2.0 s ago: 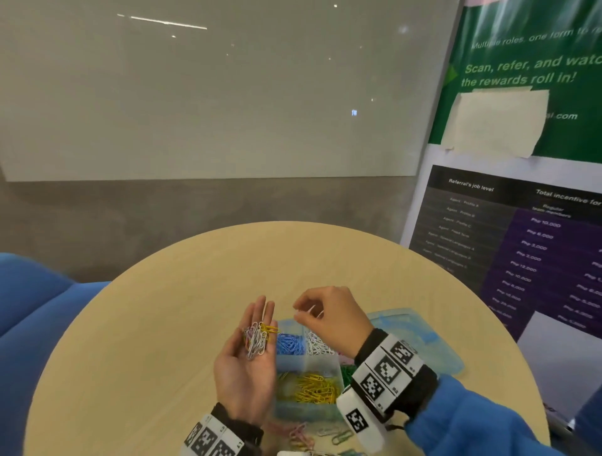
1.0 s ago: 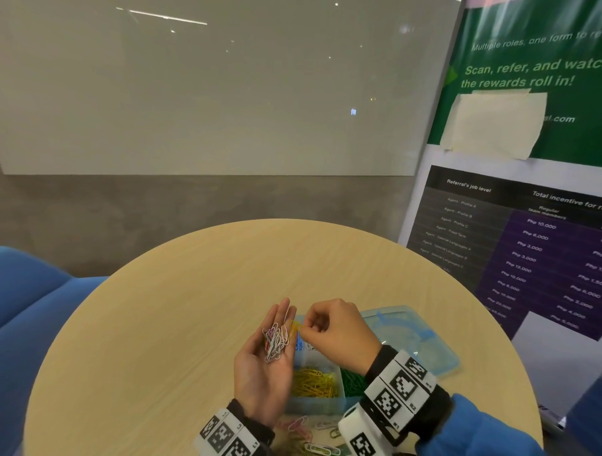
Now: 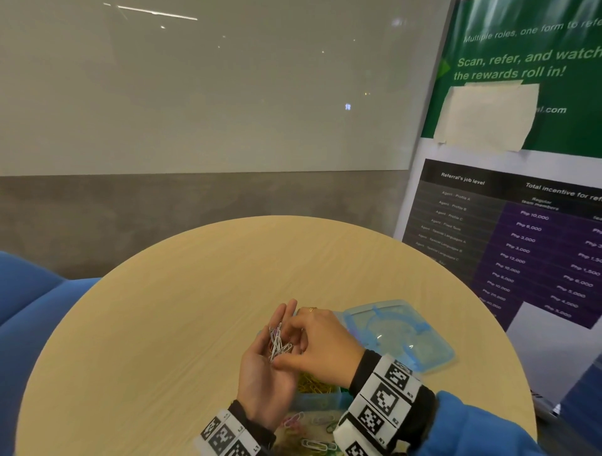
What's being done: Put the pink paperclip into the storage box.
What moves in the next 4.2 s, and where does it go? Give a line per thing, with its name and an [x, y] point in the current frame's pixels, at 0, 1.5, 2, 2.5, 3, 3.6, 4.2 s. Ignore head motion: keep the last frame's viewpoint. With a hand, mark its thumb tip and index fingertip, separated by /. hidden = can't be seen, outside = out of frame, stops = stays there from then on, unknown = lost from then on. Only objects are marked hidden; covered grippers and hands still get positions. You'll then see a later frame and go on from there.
left hand: [273, 327]/[293, 309] [262, 325]/[284, 306] [268, 326]/[290, 307] [262, 327]/[283, 308] [281, 327]/[307, 317] [284, 326]/[309, 318] [272, 325]/[301, 314]
right hand: [269, 357]/[276, 338] [285, 327]/[291, 333] [280, 345]/[280, 344] [308, 319]/[314, 314] [293, 324]/[290, 325] [317, 301]/[317, 303] [342, 303]/[342, 306]

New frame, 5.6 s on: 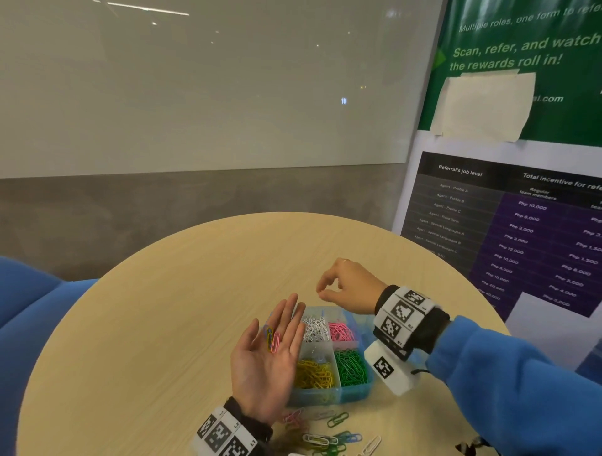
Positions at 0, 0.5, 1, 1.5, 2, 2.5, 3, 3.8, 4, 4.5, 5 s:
bunch of mostly white paperclips: [273, 340] [261, 337] [264, 338] [265, 338] [272, 334] [282, 334] [281, 335] [260, 327] [255, 322] hidden hidden
left hand: [264, 320]/[290, 307] [252, 320]/[276, 303] [255, 321]/[279, 304] [256, 321]/[280, 304] [260, 318]/[287, 306] [269, 319]/[298, 311] [267, 316]/[298, 308] [245, 315]/[271, 297] [240, 298]/[262, 293] [290, 303]/[297, 300] outside/[288, 406]
right hand: [320, 294]/[316, 296] [320, 345]/[320, 347] [320, 345]/[320, 345] [319, 343]/[318, 343] [289, 323]/[288, 317] [287, 335]/[291, 327] [310, 313]/[309, 311] [315, 345]/[320, 348] [330, 346]/[335, 353] [386, 402]/[391, 406] outside/[330, 399]

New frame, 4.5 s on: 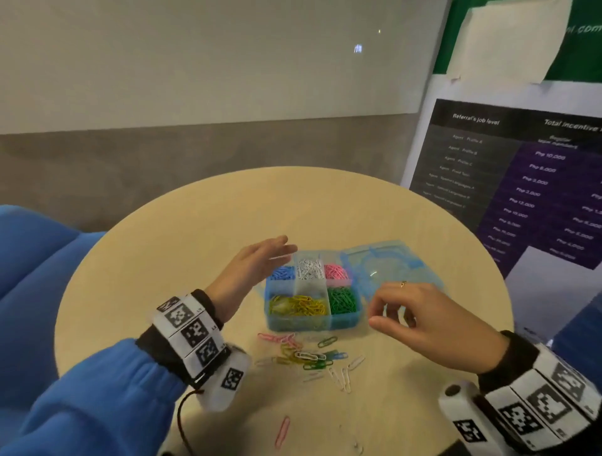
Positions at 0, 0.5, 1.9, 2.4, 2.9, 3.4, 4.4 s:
bunch of yellow, pink and white paperclips: [293, 350] [293, 350] [308, 360] [310, 349] [304, 334] [305, 329] [303, 284]
left hand: [283, 241]/[291, 241] [263, 381]/[283, 331] [298, 372]/[293, 347] [277, 326]/[284, 339] [298, 307]/[331, 303] [300, 305]/[326, 289] [297, 266]/[314, 250]
right hand: [367, 324]/[371, 327] [337, 393]/[321, 326] [297, 374]/[292, 357] [309, 348]/[307, 339] [313, 314]/[307, 298] [318, 347]/[310, 340] [337, 246]/[329, 249]

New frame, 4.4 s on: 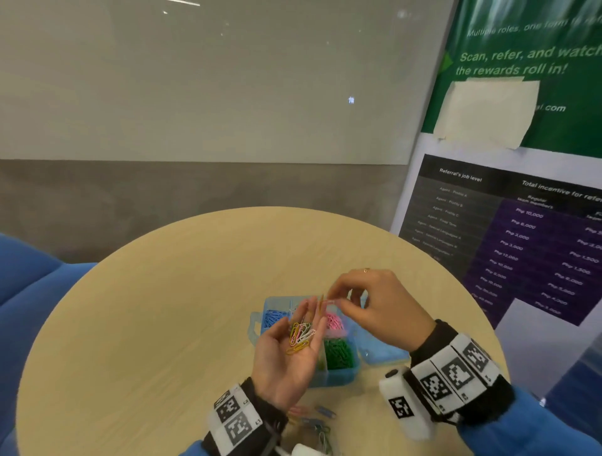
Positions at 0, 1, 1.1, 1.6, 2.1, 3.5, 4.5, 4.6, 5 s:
bunch of yellow, pink and white paperclips: [300, 336] [256, 322] [255, 322] [256, 323] [270, 326] [272, 340] stops
left hand: [295, 316]/[312, 300] [243, 305]/[260, 286] [243, 305]/[259, 286] [242, 305]/[262, 286] [253, 302]/[286, 296] [260, 304]/[296, 304] [252, 306]/[290, 310] [255, 305]/[293, 310] [255, 302]/[291, 305]
right hand: [337, 298]/[329, 301] [306, 315]/[308, 311] [306, 309]/[308, 306] [308, 301]/[300, 306] [279, 327]/[273, 321] [284, 315]/[277, 312] [281, 325]/[277, 316] [285, 324]/[283, 319] [324, 316]/[327, 316]

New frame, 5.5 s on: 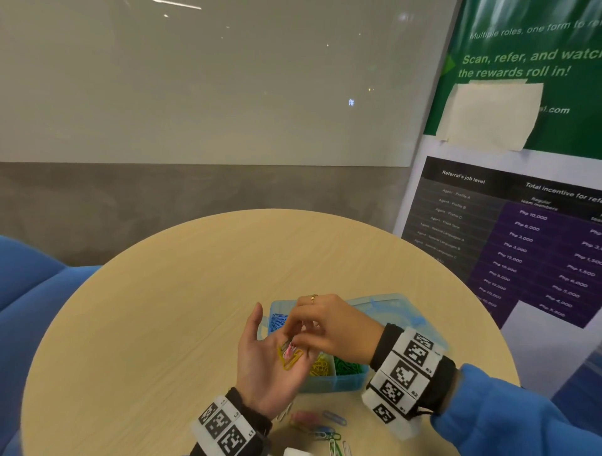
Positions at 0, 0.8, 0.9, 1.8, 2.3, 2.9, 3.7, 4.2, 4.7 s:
bunch of yellow, pink and white paperclips: [289, 354] [286, 357] [284, 358] [282, 359] [282, 357] [279, 361] [263, 357] [273, 349] hidden
left hand: [266, 301]/[310, 311] [262, 305]/[311, 312] [263, 306]/[310, 313] [269, 308]/[313, 310] [268, 310]/[306, 309] [262, 309]/[301, 306] [241, 312]/[270, 294] [241, 298]/[264, 277] [259, 296]/[286, 282]
right hand: [292, 336]/[286, 331] [293, 348]/[284, 341] [284, 352]/[277, 347] [285, 340]/[287, 338] [323, 290]/[325, 295] [288, 347]/[289, 343] [324, 323]/[302, 325] [289, 334]/[276, 334] [335, 400]/[330, 394]

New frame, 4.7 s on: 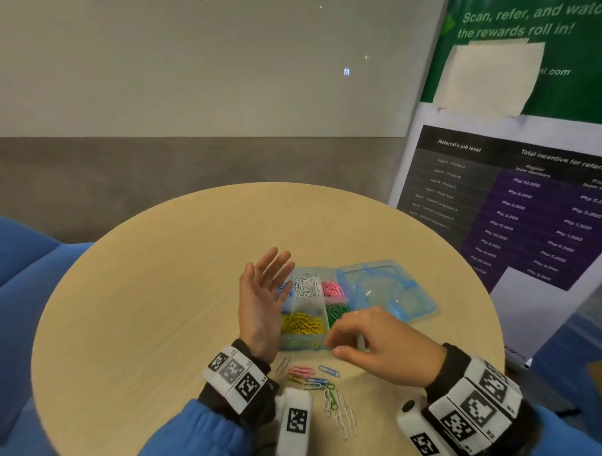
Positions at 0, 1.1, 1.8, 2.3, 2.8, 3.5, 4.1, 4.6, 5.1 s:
small bunch of white paperclips: [346, 421] [350, 410] [355, 406] [360, 403] [361, 408] [318, 263] hidden hidden hidden
green paperclips: [332, 400] [332, 400] [332, 400] [332, 400] [332, 400] [332, 400] [332, 400] [322, 386] [346, 379]
left hand: [254, 262]/[281, 248] [303, 404]/[300, 401] [280, 375]/[280, 374] [285, 361]/[284, 353] [283, 368]/[277, 368] [287, 295]/[279, 301] [319, 295]/[306, 290] [321, 391]/[310, 377] [306, 373]/[300, 369]
right hand: [330, 354]/[325, 349] [354, 398]/[342, 403] [356, 409]/[351, 404] [363, 404]/[353, 398] [363, 401]/[362, 404] [314, 272]/[313, 268] [346, 342]/[353, 344] [322, 398]/[336, 388] [345, 372]/[349, 375]

